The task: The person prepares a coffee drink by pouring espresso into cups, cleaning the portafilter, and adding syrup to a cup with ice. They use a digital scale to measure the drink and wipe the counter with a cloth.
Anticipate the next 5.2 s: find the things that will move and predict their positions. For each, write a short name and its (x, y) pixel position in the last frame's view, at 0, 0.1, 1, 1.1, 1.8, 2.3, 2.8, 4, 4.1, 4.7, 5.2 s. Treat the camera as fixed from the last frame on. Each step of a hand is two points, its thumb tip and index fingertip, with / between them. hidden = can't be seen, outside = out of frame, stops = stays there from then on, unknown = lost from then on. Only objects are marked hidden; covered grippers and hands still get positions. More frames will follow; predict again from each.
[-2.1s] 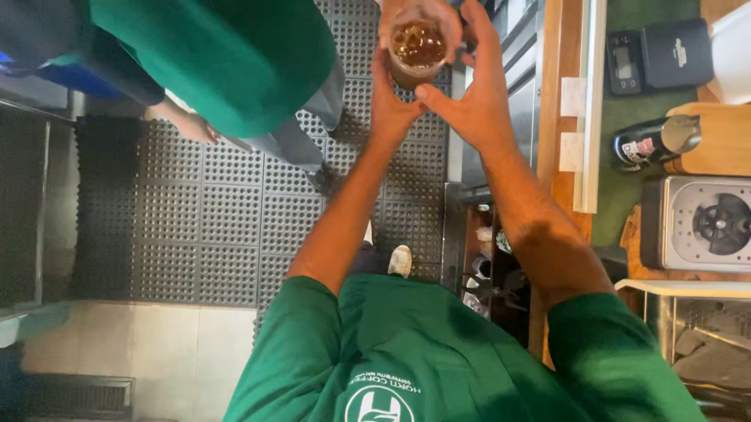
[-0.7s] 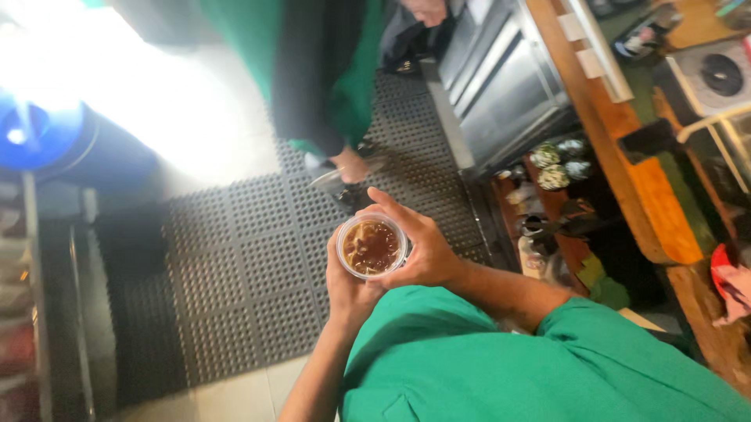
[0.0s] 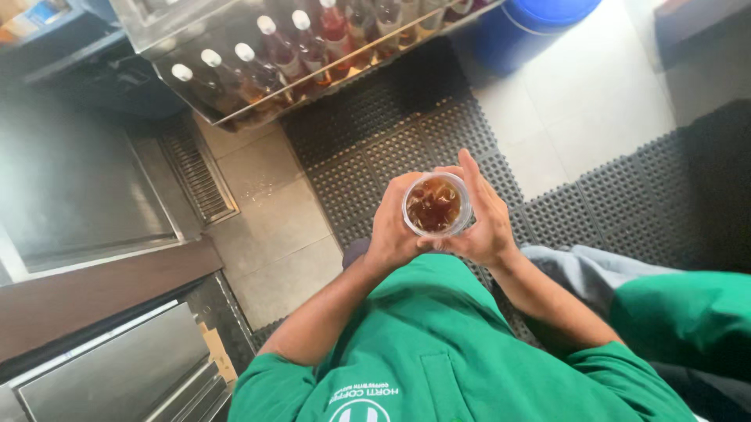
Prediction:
clear plastic cup of iced coffee: (435, 205) (410, 160) outside outside outside hidden hidden hidden hidden hidden hidden
left hand: (446, 230)/(425, 179) (421, 199)/(404, 144) outside outside outside (400, 183)/(406, 177) (441, 359)/(446, 357) outside outside outside outside
right hand: (421, 248)/(469, 153) (402, 211)/(443, 108) (342, 37)/(353, 18) (357, 61)/(365, 45) (413, 208)/(413, 214) (437, 318)/(429, 325) outside outside outside outside outside

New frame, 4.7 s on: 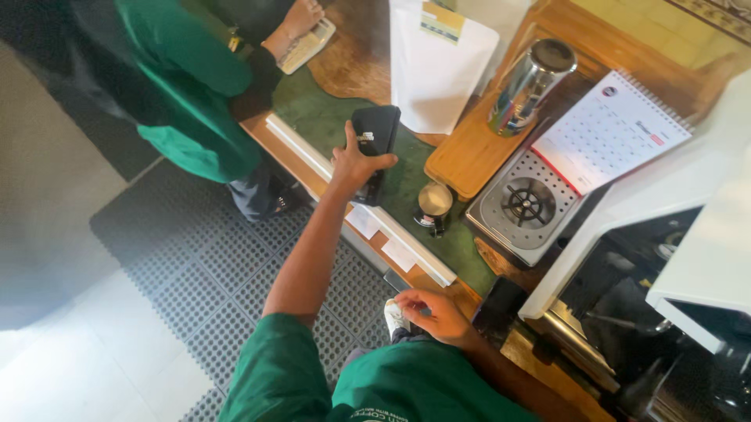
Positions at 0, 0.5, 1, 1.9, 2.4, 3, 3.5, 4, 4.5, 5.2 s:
black digital scale: (372, 150) (327, 299) (240, 394) outside outside outside outside outside outside outside
left hand: (396, 163)/(342, 121) (366, 305)/(293, 279) (208, 418)/(199, 398) outside outside outside outside outside outside outside
right hand: (407, 312)/(399, 301) (360, 316)/(330, 285) (262, 344)/(248, 362) (88, 400)/outside outside outside outside outside outside outside

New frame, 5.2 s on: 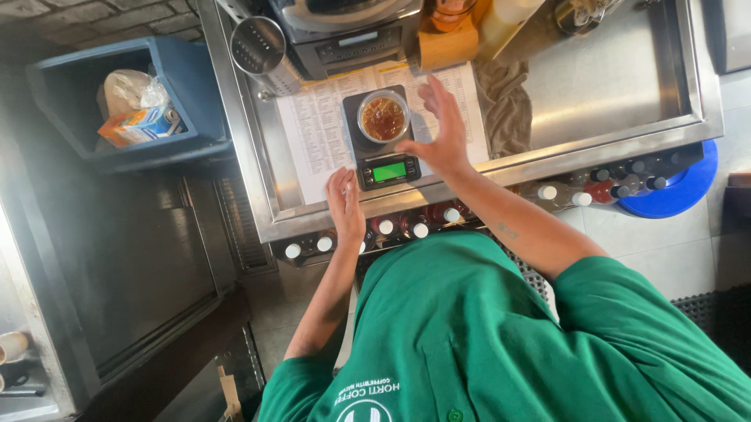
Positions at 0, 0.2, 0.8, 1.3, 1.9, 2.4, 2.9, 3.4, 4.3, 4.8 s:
yellow squeeze bottle: hidden hidden outside outside (480, 103) (487, 92) (484, 83) stops
left hand: (349, 183)/(344, 170) (349, 190)/(345, 180) (365, 217)/(355, 209) (364, 231)/(356, 222) (341, 186)/(339, 179) (335, 190)/(335, 186) stops
right hand: (395, 149)/(433, 81) (535, 75)/(548, 67) outside outside (467, 128)/(476, 85) (451, 130)/(428, 83) (450, 121)/(427, 75) (453, 117)/(434, 74) stops

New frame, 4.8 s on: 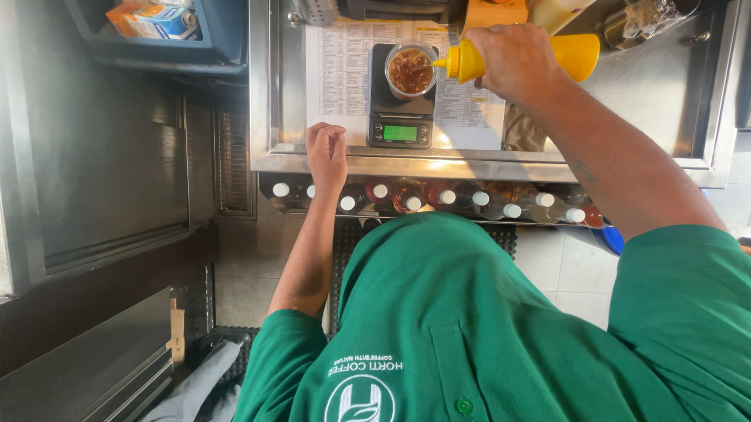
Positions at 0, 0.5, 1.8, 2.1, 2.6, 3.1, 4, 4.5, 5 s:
clear plastic cup of iced coffee: (411, 71) (411, 71) (413, 61) (386, 114) outside outside outside outside outside
yellow squeeze bottle: (523, 59) (519, 60) hidden outside hidden hidden hidden hidden hidden
left hand: (340, 136)/(342, 132) (340, 136)/(342, 131) (428, 90)/(390, 45) (416, 128)/(366, 88) (289, 366)/(231, 366) outside outside outside outside

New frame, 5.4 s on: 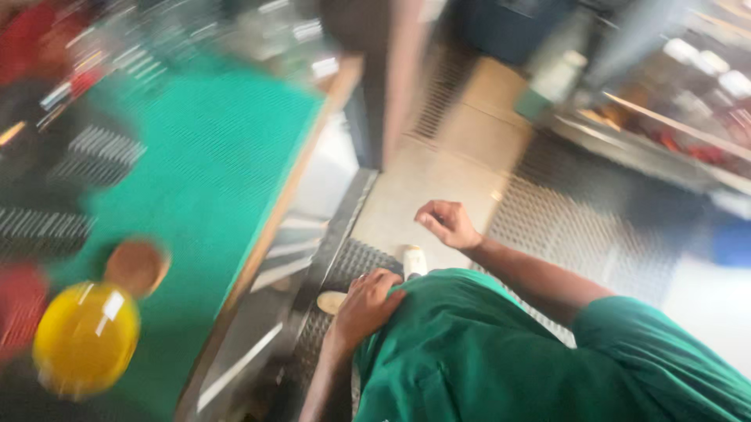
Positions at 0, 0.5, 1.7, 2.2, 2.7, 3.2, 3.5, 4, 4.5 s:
left hand: (403, 297)/(402, 285) (520, 203)/(517, 200) outside outside outside outside outside outside outside
right hand: (424, 221)/(422, 220) (608, 212)/(603, 212) outside outside outside outside outside outside outside

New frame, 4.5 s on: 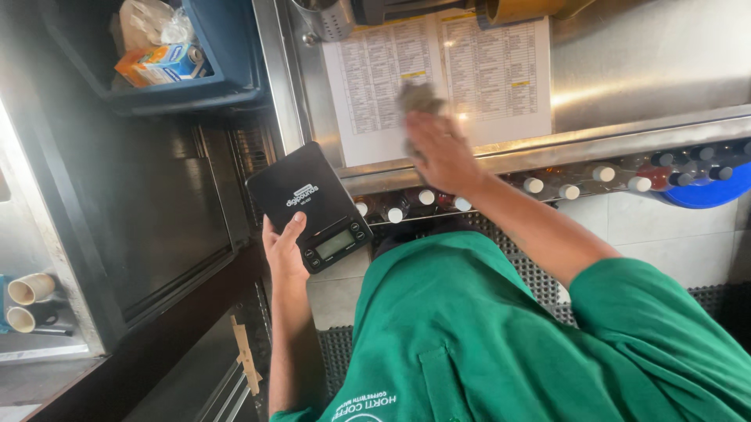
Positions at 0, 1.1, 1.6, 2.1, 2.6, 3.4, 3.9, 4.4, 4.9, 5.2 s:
black digital scale: (310, 207) (347, 160) (393, 102) (405, 87) (416, 81) (424, 83) stops
yellow squeeze bottle: hidden hidden hidden outside outside outside outside outside (623, 61) (599, 60)
brown wiping cloth: (419, 108) (548, 93) (684, 64) outside (684, 31) (700, 41) (661, 67) (661, 67) (661, 67) (641, 57)
left hand: (301, 213)/(288, 194) (317, 146)/(306, 146) (386, 101)/(336, 83) (416, 111)/(349, 74) (439, 113)/(412, 82) (562, 177)/(572, 166) (618, 118)/(629, 108) (617, 105)/(632, 67) (628, 111)/(626, 49) (618, 98)/(602, 48)
right hand: (409, 152)/(407, 119) (524, 118)/(548, 81) (640, 83)/(687, 49) (705, 21)/outside (620, 67)/(645, 24) (644, 53)/(636, 24) outside outside (668, 51)/(651, 6) (628, 70)/(622, 51)

